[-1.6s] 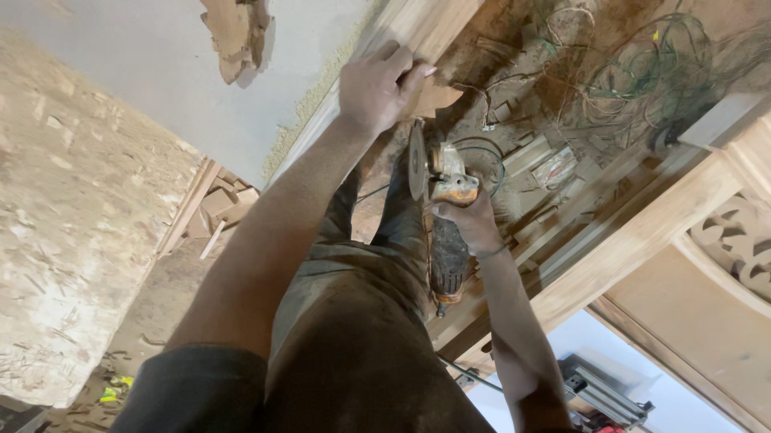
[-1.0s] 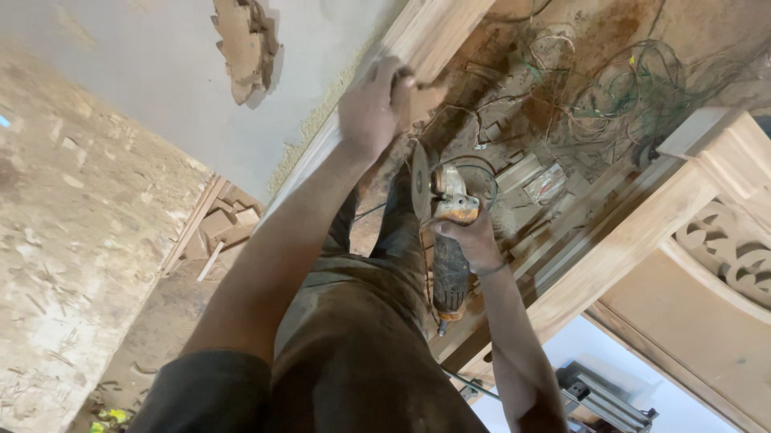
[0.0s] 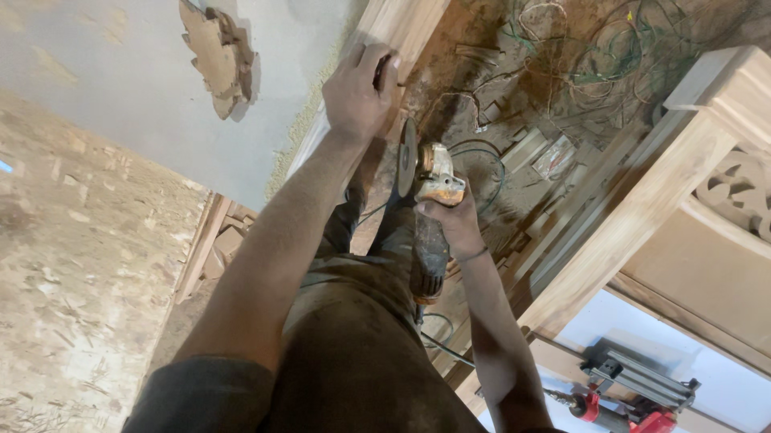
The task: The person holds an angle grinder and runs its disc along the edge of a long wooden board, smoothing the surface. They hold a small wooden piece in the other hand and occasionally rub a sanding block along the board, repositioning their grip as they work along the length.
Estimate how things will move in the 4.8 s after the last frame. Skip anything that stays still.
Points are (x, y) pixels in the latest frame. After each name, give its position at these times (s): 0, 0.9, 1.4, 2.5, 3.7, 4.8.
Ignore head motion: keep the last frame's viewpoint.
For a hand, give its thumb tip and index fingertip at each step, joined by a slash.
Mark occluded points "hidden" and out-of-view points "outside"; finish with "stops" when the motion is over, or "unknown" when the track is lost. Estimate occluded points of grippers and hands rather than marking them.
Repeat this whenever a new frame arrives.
orange and grey angle grinder: (435, 214) (441, 216) (435, 214) (469, 215) (545, 202) (466, 215)
leaf-shaped wooden cutout: (389, 99) (388, 99) (387, 97) (366, 87) (281, 104) (246, 110)
leaf-shaped wooden cutout: (211, 57) (211, 57) (211, 57) (211, 57) (211, 57) (384, 118)
left hand: (394, 59)/(392, 52) (394, 58)/(392, 53) (391, 56)/(388, 53) (362, 52)/(350, 34) (254, 48)/(256, 43) (415, 70)/(398, 69)
right hand: (423, 204)/(439, 176) (426, 211)/(443, 176) (419, 208)/(436, 172) (459, 210)/(463, 189) (542, 190)/(547, 162) (451, 211)/(460, 178)

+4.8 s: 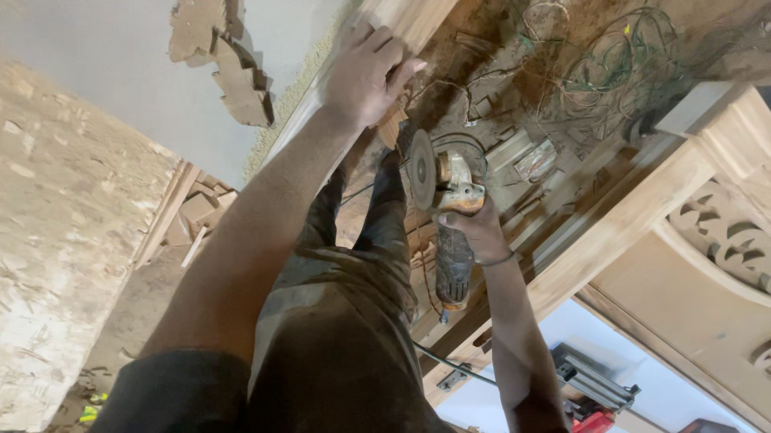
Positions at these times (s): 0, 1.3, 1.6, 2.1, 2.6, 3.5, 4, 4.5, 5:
orange and grey angle grinder: (455, 223) (464, 199) (448, 209) (430, 225) (440, 220) (436, 228) (455, 210) (463, 199) (435, 226)
left hand: (424, 67)/(407, 63) (421, 65)/(399, 61) (416, 60)/(396, 59) (417, 56)/(398, 56) (412, 58)/(393, 60) (415, 55)/(392, 59) (416, 70)/(397, 58) (417, 70)/(398, 58) (417, 54)/(392, 55)
right hand: (441, 217)/(453, 184) (446, 198)/(456, 149) (431, 207)/(443, 165) (417, 221)/(429, 189) (427, 216)/(442, 184) (421, 228)/(437, 189) (441, 209)/(452, 168) (443, 199)/(452, 153) (420, 223)/(430, 190)

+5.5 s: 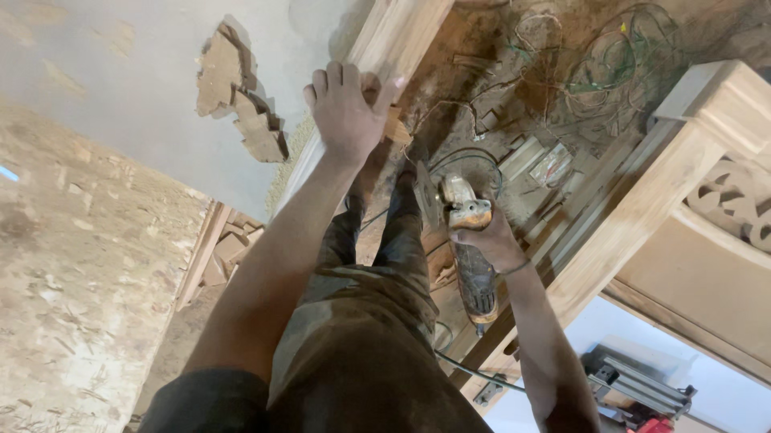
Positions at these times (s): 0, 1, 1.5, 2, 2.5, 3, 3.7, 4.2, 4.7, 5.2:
orange and grey angle grinder: (469, 238) (458, 224) (462, 219) (458, 217) (465, 221) (455, 225) (457, 217) (458, 224) (470, 246) (465, 243)
leaf-shaped wooden cutout: (388, 120) (397, 132) (399, 129) (398, 127) (399, 126) (399, 130) (399, 129) (396, 123) (388, 118) (380, 136)
left hand: (398, 82)/(361, 89) (393, 96)/(376, 102) (395, 92)/(380, 101) (393, 90)/(379, 98) (395, 95)/(382, 96) (395, 97)/(378, 102) (395, 98)/(378, 103) (389, 95)/(373, 99) (409, 123)/(401, 106) (381, 92)/(378, 93)
right hand: (454, 235)/(461, 198) (443, 222)/(446, 193) (446, 218)/(451, 178) (444, 216)/(449, 180) (450, 219)/(458, 186) (440, 225)/(444, 191) (438, 218)/(444, 174) (443, 225)/(447, 193) (462, 240)/(463, 221) (459, 235)/(466, 211)

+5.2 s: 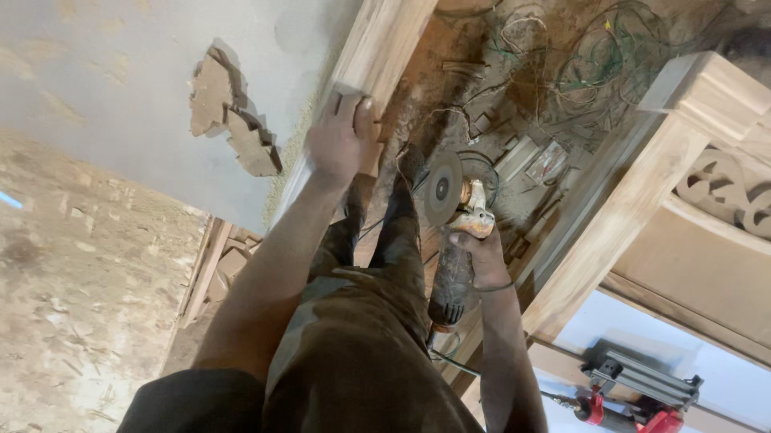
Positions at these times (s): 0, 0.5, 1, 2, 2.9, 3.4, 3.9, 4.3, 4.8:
orange and grey angle grinder: (461, 244) (444, 225) (424, 217) (445, 225) (445, 229) (438, 223) (446, 232) (437, 224) (470, 236)
leaf-shaped wooden cutout: (370, 144) (382, 133) (384, 133) (385, 133) (384, 131) (382, 133) (384, 131) (381, 131) (355, 127)
left hand: (368, 102)/(365, 103) (379, 81)/(369, 87) (379, 79)/(372, 83) (378, 79)/(372, 83) (374, 78)/(366, 89) (374, 77)/(368, 86) (375, 77)/(367, 89) (370, 79)/(365, 88) (323, 88)/(316, 90)
right hand: (455, 237)/(460, 213) (433, 220)/(440, 195) (412, 209)/(418, 186) (432, 222)/(445, 188) (429, 230)/(440, 193) (424, 217)/(437, 188) (430, 231)/(439, 194) (423, 221)/(435, 188) (458, 228)/(463, 207)

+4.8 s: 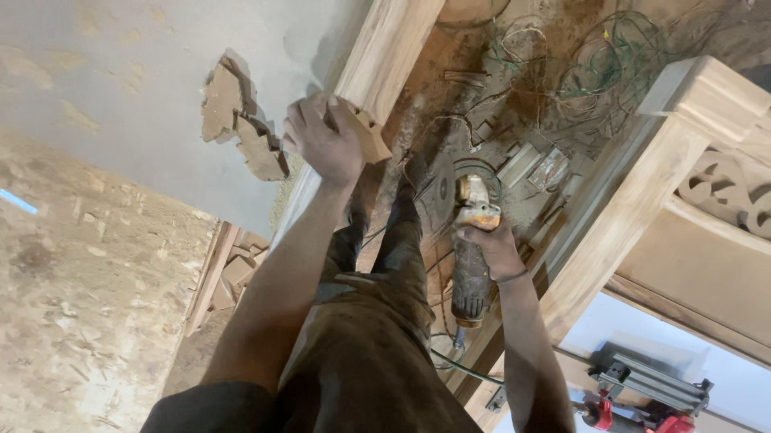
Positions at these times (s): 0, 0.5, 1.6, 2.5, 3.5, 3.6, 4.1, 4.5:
orange and grey angle grinder: (473, 239) (461, 225) (435, 217) (440, 204) (443, 199) (443, 199) (442, 201) (438, 214)
leaf-shaped wooden cutout: (360, 132) (379, 135) (392, 129) stops
left hand: (329, 94)/(323, 96) (370, 85)/(361, 90) (377, 77)/(373, 81) stops
right hand: (461, 232)/(466, 211) (452, 216)/(457, 198) (424, 209)/(428, 188) (429, 194)/(441, 169) (432, 192)/(439, 168) (432, 191)/(438, 169) (432, 193)/(443, 163) (427, 206)/(436, 179)

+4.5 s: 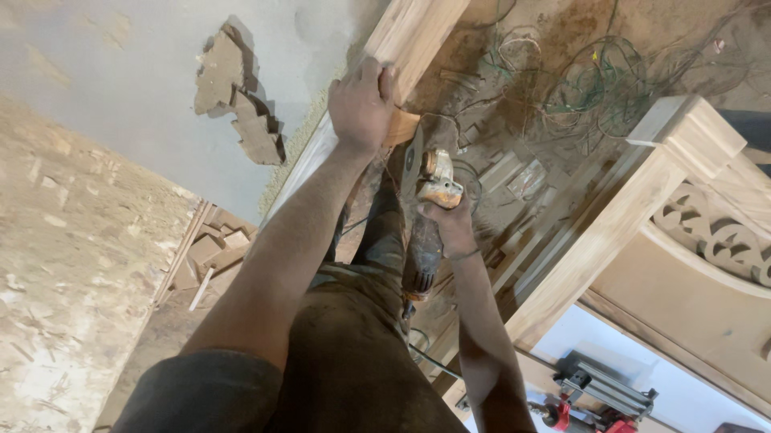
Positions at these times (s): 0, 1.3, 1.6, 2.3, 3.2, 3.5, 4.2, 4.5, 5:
orange and grey angle grinder: (431, 216) (432, 223) (446, 230) (444, 212) (434, 210) (422, 224) (451, 186) (444, 197) (427, 219)
left hand: (390, 68)/(380, 74) (387, 70)/(379, 72) (378, 86)/(364, 91) (389, 84)/(381, 83) (398, 82)/(389, 89) (392, 82)/(385, 87) (397, 83)/(391, 84) (397, 84)/(390, 90) (394, 80)/(383, 90)
right hand: (421, 207)/(432, 181) (420, 216)/(427, 199) (440, 221)/(447, 203) (437, 203)/(445, 185) (422, 202)/(437, 174) (411, 215)/(426, 191) (438, 177)/(454, 149) (432, 189)/(447, 162) (418, 208)/(429, 186)

